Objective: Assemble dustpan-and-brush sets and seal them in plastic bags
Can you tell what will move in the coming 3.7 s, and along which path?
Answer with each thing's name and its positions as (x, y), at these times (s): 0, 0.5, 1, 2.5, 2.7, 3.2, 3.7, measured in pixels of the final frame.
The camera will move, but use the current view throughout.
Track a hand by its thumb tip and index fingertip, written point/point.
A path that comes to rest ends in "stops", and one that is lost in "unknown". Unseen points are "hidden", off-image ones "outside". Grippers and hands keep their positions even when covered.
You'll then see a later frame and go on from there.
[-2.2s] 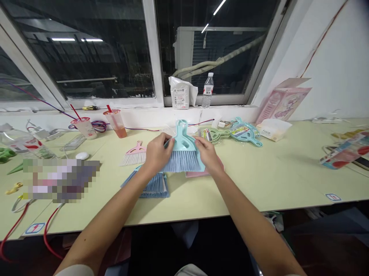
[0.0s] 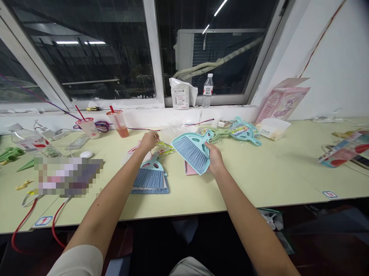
teal dustpan and brush set: (193, 150) (192, 151) (192, 153) (200, 144) (199, 144) (205, 140) (197, 144)
yellow printed label card: (164, 145) (188, 150) (190, 153) (197, 145) (195, 146) (201, 143) (193, 146)
clear plastic bag: (174, 132) (174, 132) (174, 132) (174, 132) (174, 142) (182, 142) (176, 146)
left hand: (156, 139)/(159, 139) (180, 139)/(183, 140) (183, 138)/(184, 134) (171, 143)/(172, 141) (167, 149)/(168, 151) (179, 150)/(174, 150) (177, 157)/(174, 152)

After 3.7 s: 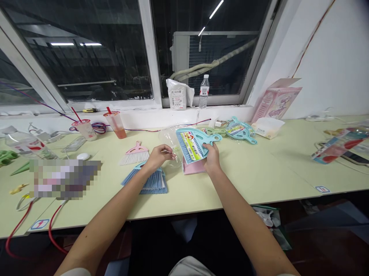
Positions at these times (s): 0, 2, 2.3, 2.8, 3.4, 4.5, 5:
teal dustpan and brush set: (194, 143) (181, 149) (174, 144) (172, 144) (171, 148) (178, 150) (178, 151)
yellow printed label card: (190, 145) (175, 149) (168, 145) (166, 145) (164, 149) (172, 150) (171, 151)
clear plastic bag: (173, 146) (184, 162) (191, 156) (191, 155) (205, 146) (195, 157) (192, 157)
left hand: (175, 156)/(171, 152) (173, 150)/(173, 146) (167, 147)/(166, 143) (165, 146)/(163, 141) (164, 147)/(163, 141) (171, 149)/(170, 145) (172, 150)/(169, 144)
right hand: (203, 145)/(206, 141) (199, 145)/(196, 145) (201, 149)/(205, 154) (203, 146)/(205, 149) (220, 135)/(223, 136) (207, 147)/(204, 143) (200, 148)/(199, 144)

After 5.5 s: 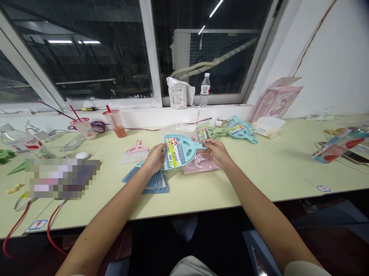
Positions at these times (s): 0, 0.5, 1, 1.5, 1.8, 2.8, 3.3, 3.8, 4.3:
teal dustpan and brush set: (182, 150) (185, 150) (183, 153) (183, 152) (187, 150) (180, 142) (179, 146) (188, 165) (189, 162)
yellow printed label card: (172, 152) (177, 150) (175, 154) (176, 154) (182, 151) (172, 142) (172, 143) (185, 156) (187, 154)
clear plastic bag: (193, 157) (191, 155) (188, 156) (186, 155) (184, 152) (181, 145) (179, 149) (188, 163) (188, 162)
left hand: (169, 145)/(171, 145) (171, 146)/(166, 145) (170, 146)/(167, 142) (168, 145)/(164, 143) (165, 147)/(162, 143) (163, 143)/(160, 142) (160, 142)/(159, 140) (176, 144)/(174, 142) (170, 146)/(171, 147)
right hand: (203, 144)/(203, 142) (206, 144)/(206, 142) (204, 145)/(204, 143) (203, 145)/(203, 143) (208, 145)/(208, 142) (200, 146)/(203, 145) (200, 144)/(203, 149) (197, 150)/(199, 141) (201, 144)/(206, 148)

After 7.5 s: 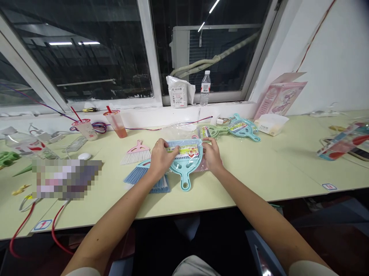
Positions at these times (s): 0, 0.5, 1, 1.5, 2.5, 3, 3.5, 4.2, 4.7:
teal dustpan and brush set: (185, 159) (185, 159) (183, 158) (184, 158) (195, 158) (189, 143) (189, 138) (209, 127) (208, 129)
yellow printed label card: (186, 151) (186, 150) (185, 150) (186, 150) (193, 150) (186, 139) (186, 138) (205, 128) (204, 130)
clear plastic bag: (186, 157) (185, 157) (184, 156) (184, 156) (191, 158) (187, 144) (187, 140) (208, 129) (207, 131)
left hand: (176, 147)/(167, 148) (175, 146)/(166, 148) (174, 146)/(166, 147) (174, 145)/(165, 147) (176, 146)/(176, 137) (172, 143)/(169, 141) (177, 147)/(174, 141) (174, 150)/(177, 146) (168, 147)/(172, 143)
right hand: (202, 143)/(205, 140) (203, 141)/(203, 142) (201, 143)/(202, 141) (203, 141)/(202, 142) (205, 139)/(204, 142) (210, 136)/(211, 136) (208, 148)/(205, 142) (227, 129)/(223, 124) (223, 129)/(220, 120)

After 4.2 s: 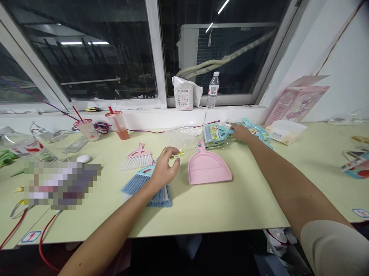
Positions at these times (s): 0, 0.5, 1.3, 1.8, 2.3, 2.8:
teal dustpan and brush set: (217, 133) (216, 136) (224, 139) stops
clear plastic bag: (216, 136) (215, 138) (224, 142) stops
pink brush with white bristles: (138, 157) (138, 157) (138, 157) (135, 151) (130, 141) (191, 168)
pink dustpan: (208, 166) (208, 166) (208, 166) (207, 165) (205, 151) (192, 175)
left hand: (178, 159)/(181, 155) (172, 156)/(175, 151) (136, 152)/(137, 148) unknown
right hand: (236, 135)/(231, 130) (232, 135)/(228, 125) (208, 151)/(209, 149) (215, 149)/(212, 152) (218, 139)/(215, 140) (200, 151)/(197, 155)

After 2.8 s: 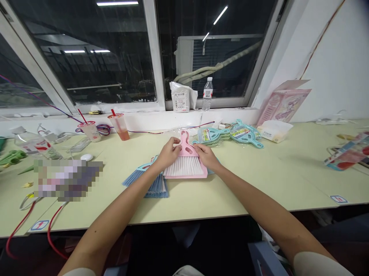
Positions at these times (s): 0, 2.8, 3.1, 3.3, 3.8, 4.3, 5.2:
pink brush with white bristles: (185, 159) (194, 155) (194, 155) (194, 155) (196, 153) (195, 155) (199, 152)
pink dustpan: (186, 166) (194, 159) (194, 159) (194, 159) (196, 157) (196, 161) (200, 158)
yellow printed label card: (171, 152) (171, 152) (171, 152) (170, 152) (171, 148) (196, 156) (198, 157)
right hand: (194, 146)/(192, 151) (198, 143)/(204, 150) (198, 144)/(203, 150) (198, 144)/(202, 150) (201, 142)/(205, 149) (198, 146)/(201, 150) (199, 147)/(201, 148)

